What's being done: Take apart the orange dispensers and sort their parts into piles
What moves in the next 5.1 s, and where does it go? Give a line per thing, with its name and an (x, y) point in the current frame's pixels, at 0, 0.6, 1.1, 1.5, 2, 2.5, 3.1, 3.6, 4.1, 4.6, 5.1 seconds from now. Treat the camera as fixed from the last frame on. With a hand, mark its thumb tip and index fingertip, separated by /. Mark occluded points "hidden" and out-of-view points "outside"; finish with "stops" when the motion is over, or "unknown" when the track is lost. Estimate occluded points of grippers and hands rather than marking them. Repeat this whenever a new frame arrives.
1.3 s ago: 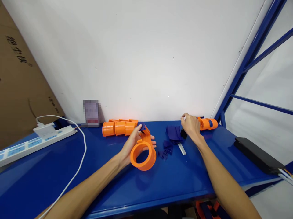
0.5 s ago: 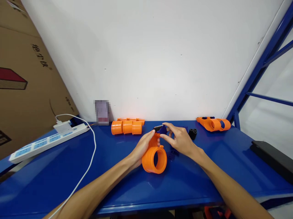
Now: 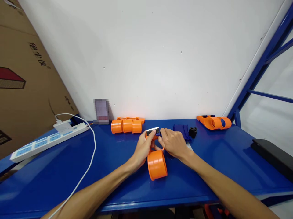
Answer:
orange tape dispenser body: (156, 160) (158, 159) (152, 153) (150, 152) (152, 162) (150, 155) (150, 156) (151, 157) (151, 157) (153, 162) (144, 171)
dark blue plastic side cover: (159, 133) (159, 130) (175, 122) hidden hidden hidden hidden hidden hidden hidden hidden
small black plastic piece: (155, 131) (156, 130) (153, 126) (149, 126) (160, 134) (179, 133) (197, 131) (196, 131) (196, 131) hidden hidden
silver metal blade: (152, 129) (153, 127) (149, 125) (148, 123) (153, 132) (152, 129) (153, 130) (153, 130) (154, 131) (158, 132) (164, 142)
left hand: (158, 129)/(156, 134) (160, 128)/(156, 134) (153, 124)/(152, 130) (150, 124)/(148, 131) (159, 130)/(158, 138) (150, 127)/(155, 134) (151, 127)/(156, 134) (152, 127)/(157, 132) (153, 127)/(155, 136) (158, 131)/(160, 137) (166, 146)/(163, 151)
right hand: (160, 135)/(161, 135) (160, 131)/(161, 132) (174, 122)/(176, 125) (169, 141)/(168, 141) (160, 136)/(159, 134) (202, 126)/(203, 126) (199, 139)/(197, 133) (199, 138)/(196, 131) (200, 137)/(196, 131) (176, 119)/(177, 123) (165, 149)/(173, 148)

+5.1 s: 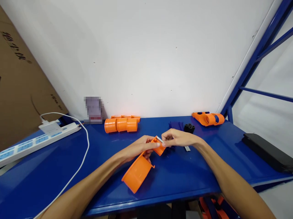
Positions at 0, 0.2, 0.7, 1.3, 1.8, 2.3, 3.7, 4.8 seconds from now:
orange tape dispenser body: (140, 169) (134, 160) (141, 150) (143, 153) (143, 154) (144, 154) (146, 155) (147, 124)
silver metal blade: (160, 139) (162, 139) (185, 125) (193, 142) (187, 146) (187, 145) (186, 148) hidden
left hand: (162, 143)/(159, 148) (157, 138)/(154, 143) (151, 126)/(146, 136) (153, 128)/(147, 137) (153, 129)/(147, 138) (153, 130)/(148, 138) (153, 130)/(149, 139) (119, 114)/(123, 115)
right hand: (161, 147)/(169, 145) (163, 148)/(171, 144) (185, 133)/(193, 133) (196, 146)/(200, 146) (192, 151)/(194, 154) (191, 150)/(193, 154) (188, 144)/(193, 151) (148, 125)/(150, 123)

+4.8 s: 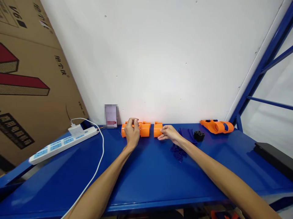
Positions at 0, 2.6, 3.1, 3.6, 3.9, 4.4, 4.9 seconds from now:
orange tape dispenser body: (212, 127) hidden (160, 157) (160, 159) (159, 157) (168, 155) (167, 156)
right hand: (159, 131)/(161, 130) (169, 138)/(170, 139) (170, 136)/(171, 138) (170, 137)/(170, 138) (169, 136)/(171, 139) stops

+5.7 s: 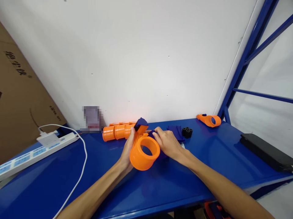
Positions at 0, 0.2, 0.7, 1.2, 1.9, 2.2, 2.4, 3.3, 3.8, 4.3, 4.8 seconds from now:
orange tape dispenser body: (144, 150) (137, 144) (147, 152) (149, 155) (158, 165) (151, 166) (140, 156) (145, 161) (146, 172) (142, 155) (142, 155)
dark blue plastic plate: (152, 133) (164, 140) (177, 127) (176, 128) (174, 131) stops
dark blue plastic side cover: (142, 122) (134, 119) (148, 129) (151, 131) (153, 136) (153, 138) (166, 124) hidden hidden hidden hidden
small black plastic piece: (137, 127) (129, 124) (144, 131) (147, 132) (149, 136) (149, 137) (143, 132) (147, 132) (155, 139) (164, 127) (166, 130)
silver metal blade: hidden hidden hidden hidden (145, 135) (144, 131) (143, 129) (145, 130) (150, 137) (142, 129) (143, 129)
left hand: (134, 125)/(146, 129) (129, 126)/(142, 127) (141, 131)/(149, 133) (146, 131)/(151, 137) (148, 134)/(151, 141) (148, 134)/(147, 143) (143, 131)/(142, 137) (145, 132)/(145, 142) (152, 136)/(154, 143) (140, 128)/(141, 137) (141, 129)/(142, 138)
right hand: (153, 134)/(154, 137) (163, 126)/(165, 133) (180, 119)/(180, 119) (159, 130)/(162, 131) (154, 139)/(156, 141) (154, 140)/(156, 141) (166, 126)/(166, 128) (165, 125)/(166, 134) (154, 142)/(154, 137) (165, 126)/(168, 125) (167, 128)/(167, 126)

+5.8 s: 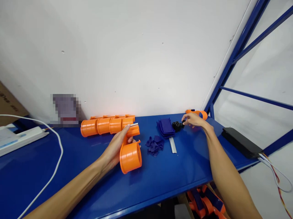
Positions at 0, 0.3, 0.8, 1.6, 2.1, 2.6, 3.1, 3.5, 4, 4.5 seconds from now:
orange tape dispenser body: (130, 153) (131, 154) (131, 155) (117, 173) (110, 156) (119, 148) (123, 149) (128, 146) (147, 118) (137, 124)
silver metal blade: (134, 125) (135, 125) (134, 125) (144, 139) (153, 143) (175, 139) (175, 146) stops
left hand: (133, 124)/(129, 138) (134, 125)/(130, 138) (133, 125)/(131, 139) (147, 145)/(146, 147) (133, 128)/(124, 139) (124, 117)/(119, 135) (124, 118)/(120, 137) (123, 118)/(123, 132) (107, 112)/(116, 116) (98, 110)/(107, 117)
right hand: (184, 124)/(183, 122) (184, 126)/(180, 125) (186, 127)/(181, 126) (143, 146)/(155, 144) (156, 151)/(165, 146) (178, 144)/(183, 140) (155, 131)/(164, 135) (145, 147)/(150, 144) (151, 121)/(157, 127) (144, 122)/(148, 127)

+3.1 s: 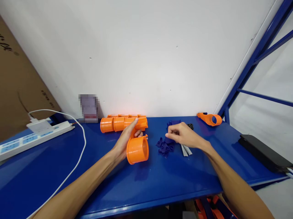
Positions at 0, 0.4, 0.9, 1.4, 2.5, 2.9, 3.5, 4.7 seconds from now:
orange tape dispenser body: (138, 147) (143, 145) (162, 119) (151, 124) stops
stack of silver metal blades: (185, 151) (185, 151) (185, 151) (185, 151) (184, 149) (183, 148) (184, 151) (196, 145)
left hand: (138, 118)/(135, 135) (137, 118)/(137, 131) (124, 112)/(131, 116) (116, 109)/(123, 116) (143, 127)/(142, 133) stops
right hand: (167, 133)/(176, 137) (158, 147)/(162, 145) (164, 122)/(169, 129) (156, 123)/(159, 128) (190, 150)/(190, 154) (186, 150)/(189, 155) (185, 158)/(181, 143) (193, 147)/(193, 139)

